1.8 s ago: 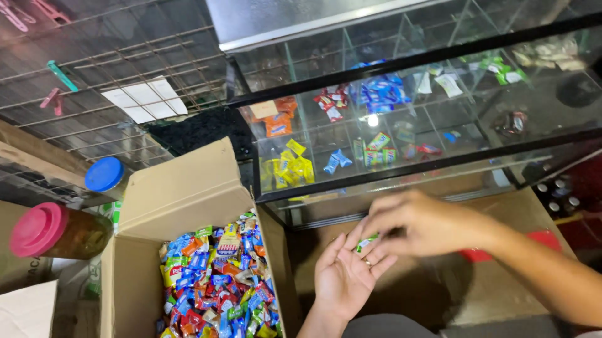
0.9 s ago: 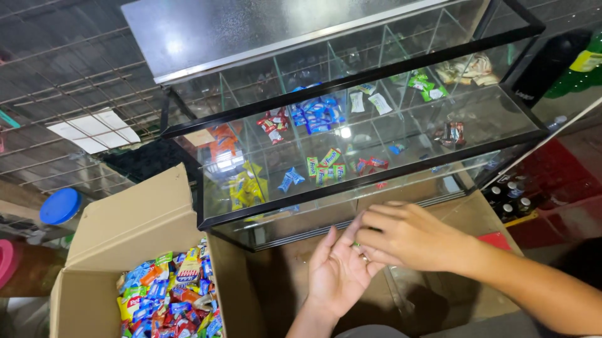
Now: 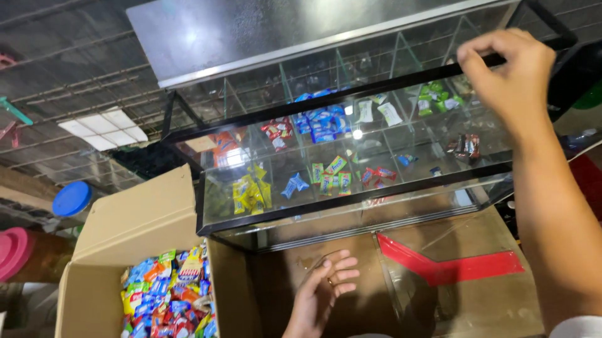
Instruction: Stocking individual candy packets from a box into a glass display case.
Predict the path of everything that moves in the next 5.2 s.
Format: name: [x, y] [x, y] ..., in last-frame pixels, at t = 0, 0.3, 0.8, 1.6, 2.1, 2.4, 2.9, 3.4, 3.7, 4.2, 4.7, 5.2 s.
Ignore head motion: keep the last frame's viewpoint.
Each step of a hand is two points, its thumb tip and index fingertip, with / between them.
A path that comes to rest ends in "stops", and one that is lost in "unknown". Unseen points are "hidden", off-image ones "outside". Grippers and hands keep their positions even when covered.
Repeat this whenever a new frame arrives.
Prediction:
handful of assorted candy packets: hidden hidden hidden hidden hidden hidden hidden [208, 318] [189, 315] outside [191, 308] [275, 287]
orange candy packet: hidden hidden hidden hidden hidden hidden hidden hidden [194, 306] [131, 318] [197, 284] [287, 265]
yellow candy packet: hidden hidden hidden hidden hidden hidden hidden hidden hidden [136, 329] [200, 305] [284, 284]
left hand: [328, 263]/[347, 254] [311, 287]/[326, 274] outside [198, 304]/[192, 273] [210, 315]/[204, 262] outside/[211, 298] outside/[216, 310] outside/[215, 308] [192, 333]/[190, 311] [113, 335]/[114, 329] [174, 298]/[190, 282] [265, 271]/[280, 256]
right hand: [468, 59]/[467, 53] [424, 169]/[420, 165] [315, 292]/[311, 285] [272, 335]/[270, 329] [275, 332]/[272, 327] [273, 330]/[271, 326] outside/[269, 335] outside/[262, 337] outside outside [278, 313]/[276, 307] [282, 280]/[286, 268]

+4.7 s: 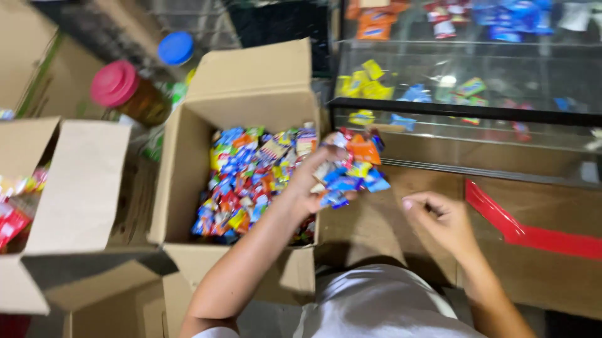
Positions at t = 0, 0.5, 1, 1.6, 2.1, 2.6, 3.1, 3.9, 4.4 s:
handful of assorted candy packets: [350, 169] [448, 181] [418, 167] [410, 158] [414, 161] [412, 168] [415, 165] [409, 171] [412, 172]
orange candy packet: [363, 149] [474, 164] [474, 80] hidden hidden hidden hidden hidden hidden
blue and white candy packet: hidden hidden hidden hidden hidden [422, 136] outside hidden hidden
yellow candy packet: [359, 169] [462, 182] [427, 161] [418, 151] [425, 151] [422, 162] [423, 158] [423, 162] [424, 162]
left hand: [342, 152]/[350, 145] [448, 161]/[462, 154] [413, 145]/[440, 147] [401, 138]/[432, 135] [406, 139]/[433, 143] [408, 142]/[429, 151] [408, 142]/[434, 150] [408, 146]/[427, 153] [409, 146]/[430, 157]
right hand: [410, 209]/[406, 204] [495, 173]/[506, 163] [505, 82]/[503, 83] outside [462, 85]/[459, 77] [444, 142]/[438, 130] outside [438, 145]/[427, 130] [440, 136]/[431, 131]

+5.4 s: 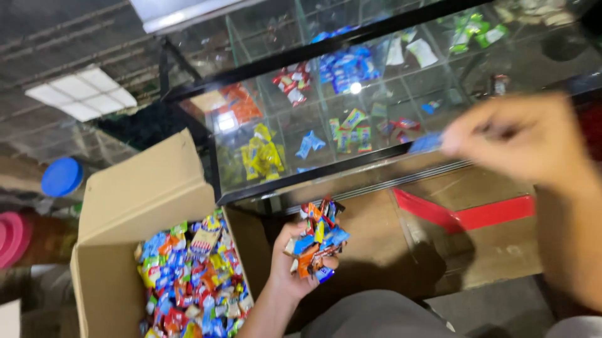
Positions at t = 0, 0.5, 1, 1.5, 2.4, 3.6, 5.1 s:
handful of assorted candy packets: [317, 239] [297, 254] [290, 247] [298, 243] [330, 251] [283, 258] [300, 258]
light blue candy packet: [425, 144] [357, 139] [309, 135] [300, 129] stops
yellow candy packet: [319, 231] [301, 247] [294, 241] [304, 238] [331, 250] hidden hidden
dark blue candy packet: hidden hidden hidden hidden hidden [288, 245] [353, 0]
light blue candy packet: hidden [315, 256] [303, 247] [310, 241] [348, 262] [286, 260] [305, 264]
left hand: [303, 223]/[333, 219] [280, 240]/[304, 233] [277, 232]/[298, 231] [284, 229]/[303, 229] [320, 234]/[339, 234] [267, 245]/[289, 241] [286, 239]/[317, 237]
right hand: [457, 141]/[455, 132] [324, 194]/[318, 172] [309, 184]/[296, 143] [330, 197]/[323, 190] [353, 252]/[340, 243] [304, 198]/[296, 190] outside

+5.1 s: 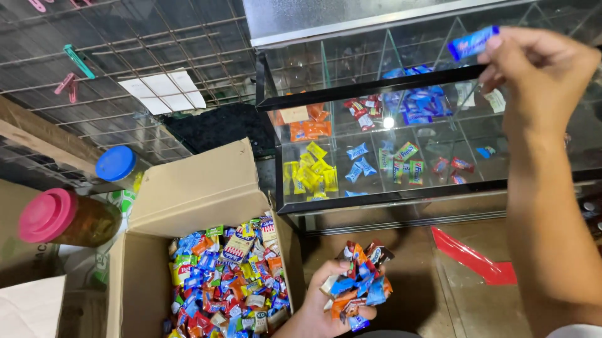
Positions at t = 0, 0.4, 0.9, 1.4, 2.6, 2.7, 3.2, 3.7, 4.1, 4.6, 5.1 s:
light blue candy packet: [377, 292] [374, 288] [372, 289] [395, 255] [363, 182] [360, 171] [342, 166] stops
blue candy packet: hidden hidden hidden hidden hidden hidden [361, 279] [373, 288] [462, 104] hidden hidden
plain blue candy packet: hidden hidden hidden hidden hidden hidden [341, 284] [352, 293] [349, 286] [344, 283] [344, 290]
left hand: [345, 261]/[377, 266] [339, 261]/[373, 266] [339, 261]/[365, 264] [343, 265]/[375, 268] [338, 261]/[367, 261] [337, 262]/[366, 261] [341, 264]/[366, 263] [355, 271]/[376, 275] [351, 266]/[374, 269] [345, 263]/[367, 265] [343, 265]/[363, 269]
right hand: [499, 36]/[495, 35] [487, 108]/[489, 99] [392, 292]/[382, 273] [412, 248]/[408, 238] [376, 199]/[376, 192] [376, 190]/[374, 176] [402, 236]/[398, 224] [390, 290]/[383, 281] [485, 104]/[484, 103] [486, 33]/[489, 34] [371, 274]/[360, 268]

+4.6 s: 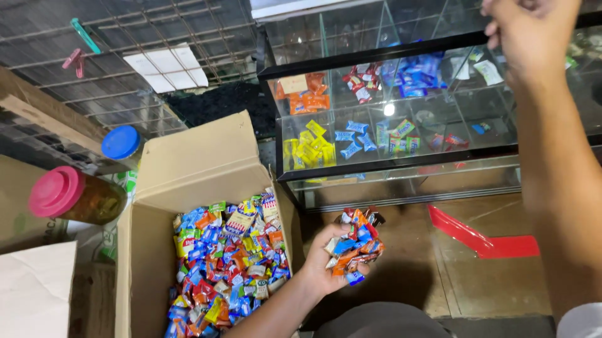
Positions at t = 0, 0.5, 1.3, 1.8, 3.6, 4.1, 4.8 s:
plain blue candy packet: [344, 247] [344, 253] [416, 56] hidden hidden hidden hidden
right hand: outside/[492, 1] [370, 230]/[360, 225] [436, 59]/[439, 61] [471, 6]/[471, 13] unknown

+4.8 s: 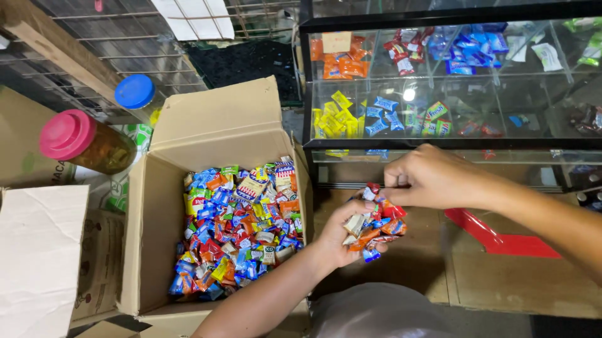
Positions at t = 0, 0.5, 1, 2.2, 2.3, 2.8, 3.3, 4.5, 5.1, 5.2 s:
handful of assorted candy packets: [375, 223] [377, 222] [376, 221] [395, 227] [403, 226] [458, 220] [463, 234] [441, 210] [425, 203] [424, 201]
orange candy packet: [390, 208] [388, 65] hidden hidden hidden hidden hidden hidden hidden hidden
red candy packet: [395, 213] [404, 204] [400, 204] [486, 161] [496, 152] [497, 124] stops
dark brown candy packet: hidden [398, 188] [393, 189] [423, 205] [434, 206] [494, 202] [489, 220] outside outside outside
left hand: [369, 205]/[388, 201] [368, 206]/[382, 200] [365, 208]/[377, 200] [388, 209]/[403, 205] [398, 210]/[412, 207] [454, 201]/[469, 200] [463, 218]/[480, 218] [440, 191]/[459, 188] [423, 186]/[438, 181] [422, 185]/[438, 180]
right hand: [382, 198]/[396, 191] [411, 57]/[415, 60] outside [508, 166]/[507, 160] [521, 154]/[518, 151] [538, 179]/[536, 172] [499, 223]/[497, 217] outside outside outside

